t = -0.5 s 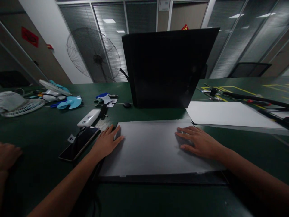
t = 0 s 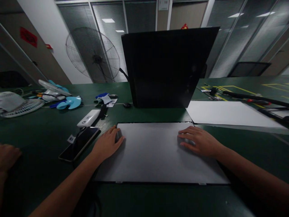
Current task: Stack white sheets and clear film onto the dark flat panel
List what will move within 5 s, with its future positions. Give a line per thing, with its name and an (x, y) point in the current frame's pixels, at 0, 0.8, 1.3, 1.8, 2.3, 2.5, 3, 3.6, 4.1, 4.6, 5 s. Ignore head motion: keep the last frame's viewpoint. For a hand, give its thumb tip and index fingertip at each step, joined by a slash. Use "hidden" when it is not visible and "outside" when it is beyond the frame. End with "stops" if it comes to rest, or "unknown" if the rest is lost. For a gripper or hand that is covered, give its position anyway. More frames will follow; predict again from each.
opaque white sheet: (228, 113) (228, 113) (228, 113) (228, 113) (229, 113) (231, 114) (209, 135) (168, 149) (162, 143) (157, 146) (156, 145)
right hand: (182, 144)/(177, 137) (182, 186)/(162, 158) (195, 126)/(191, 117) (202, 120)/(200, 119) (208, 119)/(210, 120) (205, 121)/(206, 122) (179, 149)/(179, 149) (190, 135)/(184, 127) (185, 140)/(181, 126) (178, 148)/(175, 132) (179, 146)/(174, 132)

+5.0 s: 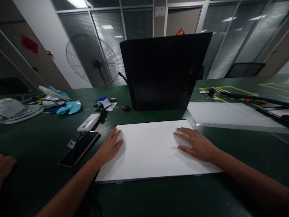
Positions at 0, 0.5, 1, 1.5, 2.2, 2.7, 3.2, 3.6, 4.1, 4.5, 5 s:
translucent frosted sheet: (227, 114) (227, 114) (230, 116) (242, 130) (188, 131) (180, 137) (165, 152) (162, 150) (156, 149) stops
right hand: (179, 148)/(174, 133) (196, 127)/(194, 119) (200, 124)/(203, 120) (200, 127)/(204, 128) (175, 155)/(167, 140) (184, 139)/(182, 126) (177, 143)/(176, 130) (187, 139)/(182, 128) (180, 146)/(179, 132) (178, 149)/(178, 134) (177, 149)/(177, 133)

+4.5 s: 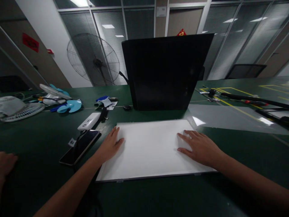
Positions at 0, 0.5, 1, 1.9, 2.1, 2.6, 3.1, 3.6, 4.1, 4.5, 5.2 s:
glossy clear film: (230, 117) (230, 117) (230, 117) (230, 117) (241, 122) hidden (201, 134) (204, 136) (188, 147) (202, 137) (191, 135)
right hand: (179, 149)/(178, 134) (178, 149)/(177, 133) (177, 149)/(175, 133) (200, 125)/(206, 119) (201, 124)/(207, 119) (197, 125)/(201, 125) (178, 150)/(173, 137) (198, 130)/(193, 125) (183, 139)/(180, 128) (188, 135)/(186, 125) (204, 127)/(203, 121)

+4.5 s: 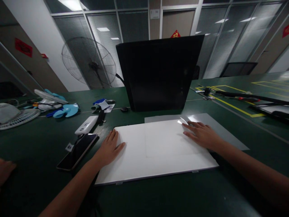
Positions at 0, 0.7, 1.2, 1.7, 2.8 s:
glossy clear film: (187, 133) (185, 133) (171, 133) (166, 135) (155, 142)
right hand: (185, 133)/(183, 124) (200, 125)/(200, 119) (188, 129)/(188, 121) (182, 138)/(180, 125) (180, 146)/(175, 132)

